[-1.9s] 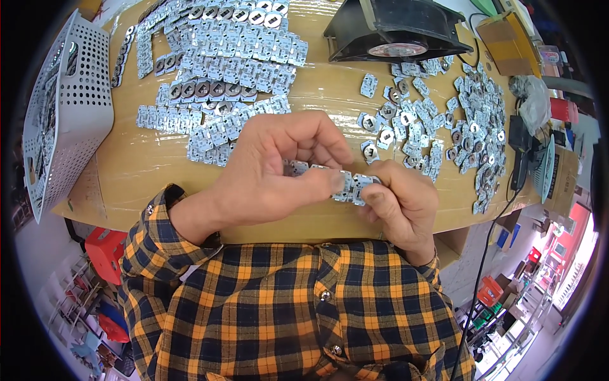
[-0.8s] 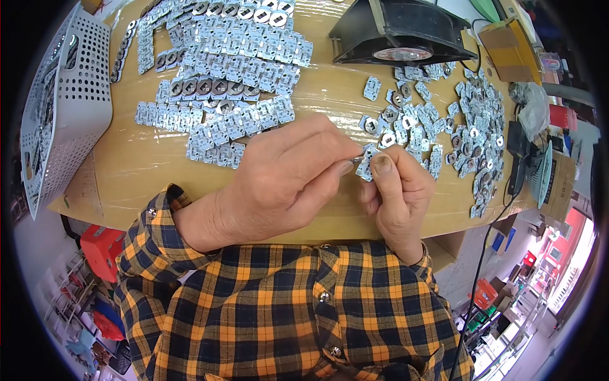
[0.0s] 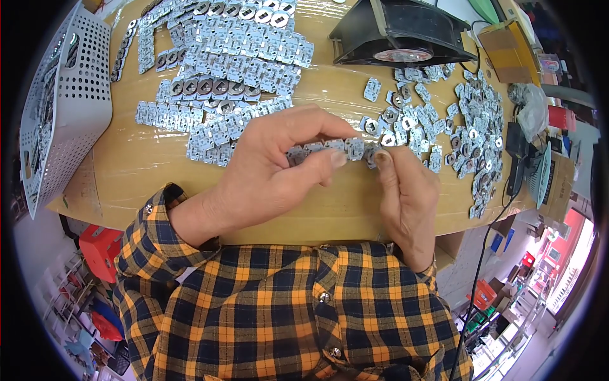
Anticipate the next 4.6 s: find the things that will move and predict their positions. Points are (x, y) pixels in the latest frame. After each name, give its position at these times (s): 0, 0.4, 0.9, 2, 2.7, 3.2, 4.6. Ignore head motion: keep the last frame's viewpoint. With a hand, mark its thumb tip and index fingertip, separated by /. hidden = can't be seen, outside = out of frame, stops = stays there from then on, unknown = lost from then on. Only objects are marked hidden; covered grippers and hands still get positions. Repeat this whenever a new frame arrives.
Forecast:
strip of small metal plates: (326, 150) (330, 157) (334, 165) (359, 167) (354, 128) (355, 109) (353, 121)
left hand: (338, 160)/(351, 141) (342, 164)/(352, 152) (350, 170)/(353, 155) (336, 160)/(360, 150) (338, 135)/(352, 120) (345, 115)/(357, 96) (357, 125)/(369, 111)
right hand: (381, 153)/(382, 160) (407, 160)/(401, 174) (363, 172)/(364, 173) (380, 158)/(367, 180) (381, 117)/(376, 152) (386, 97)/(379, 131) (399, 120)/(388, 143)

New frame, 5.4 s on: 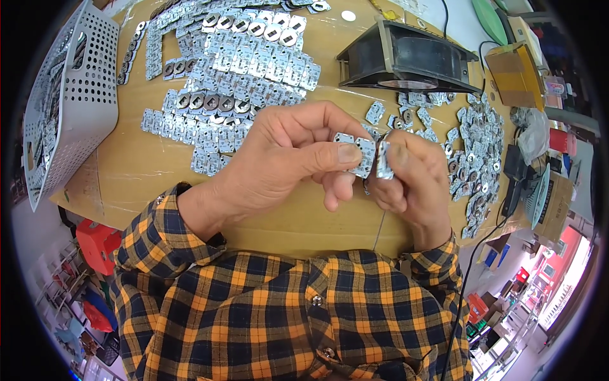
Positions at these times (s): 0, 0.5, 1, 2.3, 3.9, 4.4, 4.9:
strip of small metal plates: (362, 155) (364, 149) (367, 151) (355, 135) (365, 155) (368, 154) (365, 149)
left hand: (353, 148)/(362, 140) (349, 152)/(362, 136) (351, 156)/(367, 133) (347, 145)/(364, 129) (353, 150)/(361, 145) (346, 156)/(358, 142) (340, 149)/(351, 136)
right hand: (396, 141)/(390, 173) (391, 138)/(382, 167) (390, 143)/(382, 171) (389, 137)/(390, 152) (387, 144)/(379, 175) (389, 144)/(379, 171) (387, 143)/(377, 169)

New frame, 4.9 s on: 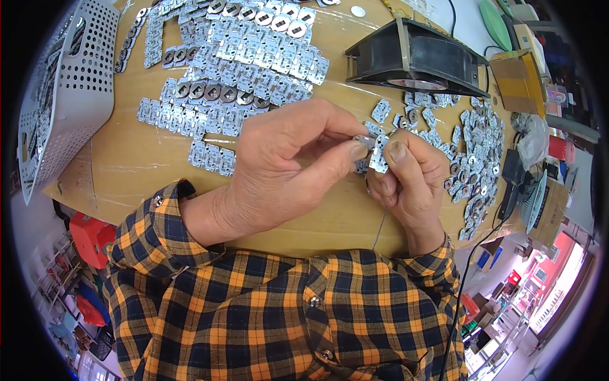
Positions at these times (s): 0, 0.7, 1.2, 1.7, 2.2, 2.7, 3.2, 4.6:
strip of small metal plates: (371, 149) (366, 148) (371, 158) (382, 170) (379, 161) hidden hidden hidden
strip of small metal plates: hidden hidden hidden hidden hidden hidden (344, 149) (368, 150)
silver coin cell battery: hidden (392, 140) (391, 154) hidden hidden hidden (414, 151) hidden
left hand: (345, 147)/(358, 134) (357, 148)/(366, 138) (362, 157)/(366, 151) (369, 166)/(375, 167) (363, 178)/(363, 163) (289, 69)/(306, 46) (334, 143)/(337, 135) (350, 147)/(368, 132)
right hand: (393, 143)/(382, 169) (403, 141)/(399, 158) (398, 149)/(385, 172) (396, 153)/(381, 182) (396, 148)/(387, 176) (391, 140)/(398, 155) (411, 152)/(399, 159) (393, 142)/(386, 167)

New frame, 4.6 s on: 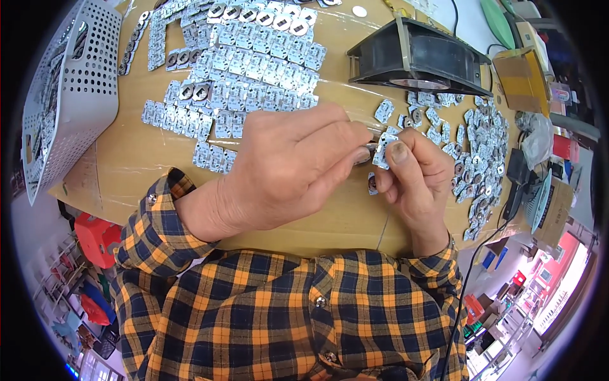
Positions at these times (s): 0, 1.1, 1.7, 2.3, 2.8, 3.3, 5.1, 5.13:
strip of small metal plates: (369, 150) (368, 147) (344, 164) (373, 154) (372, 154) (381, 156) (372, 155) (372, 154)
left hand: (351, 148)/(369, 132) (347, 149)/(367, 136) (356, 165)/(363, 159) (348, 152)/(374, 138) (347, 151)/(370, 138) (348, 155)/(373, 146) (347, 153)/(371, 137) (345, 150)/(372, 137)
right hand: (395, 142)/(388, 167) (399, 138)/(396, 153) (388, 160)/(382, 179) (400, 142)/(388, 170) unknown

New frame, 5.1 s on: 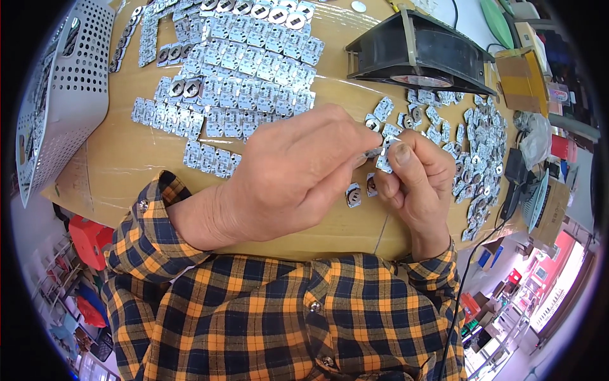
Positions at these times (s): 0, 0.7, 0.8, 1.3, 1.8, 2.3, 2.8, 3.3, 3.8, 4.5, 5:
strip of small metal plates: (373, 153) (379, 179) (371, 155) (376, 158) (364, 152) (358, 151) (365, 165) (371, 152) (371, 150) (362, 138) (371, 163)
silver coin cell battery: hidden hidden hidden hidden hidden (401, 160) hidden hidden hidden hidden (396, 171)
left hand: (344, 149)/(374, 135) (351, 178)/(382, 171) (344, 158)/(374, 146) (347, 162)/(380, 151) (341, 153)/(371, 141) (359, 154)/(376, 138) (365, 166)/(368, 161) (350, 154)/(368, 137) (349, 152)/(366, 136) (353, 142)/(368, 126) (358, 170)/(371, 157)
right hand: (398, 142)/(387, 170) (409, 137)/(396, 161) (414, 140)/(399, 165) (411, 143)/(399, 168) (397, 144)/(391, 165) (394, 158)/(397, 170) (395, 158)/(384, 182) (399, 143)/(393, 171) (397, 142)/(392, 172) (398, 148)/(399, 161) (396, 169)/(388, 182)

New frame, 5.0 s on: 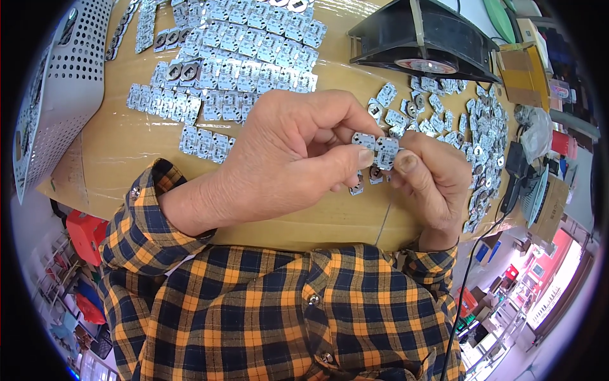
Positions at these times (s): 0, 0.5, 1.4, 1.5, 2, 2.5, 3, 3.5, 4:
strip of small metal plates: (375, 149) (377, 144) (383, 146) (380, 144) (379, 143) (377, 142) (382, 153) (391, 149) (377, 147)
silver coin cell battery: (401, 157) (412, 154) hidden hidden hidden (408, 140) hidden hidden hidden
left hand: (362, 155)/(375, 142) (359, 151)/(375, 137) (365, 150)/(378, 134) (354, 146)/(373, 132) (349, 138)/(371, 122) (366, 145)/(382, 128) (370, 153)/(381, 136) (381, 160)/(382, 135) (367, 177)/(365, 153)
right hand: (402, 154)/(392, 169) (414, 148)/(404, 169) (409, 129)/(397, 158) (404, 131)/(395, 160) (402, 132)/(391, 160) (415, 137)/(404, 157) (396, 145)/(383, 164) (409, 135)/(390, 167) (444, 124)/(428, 149)

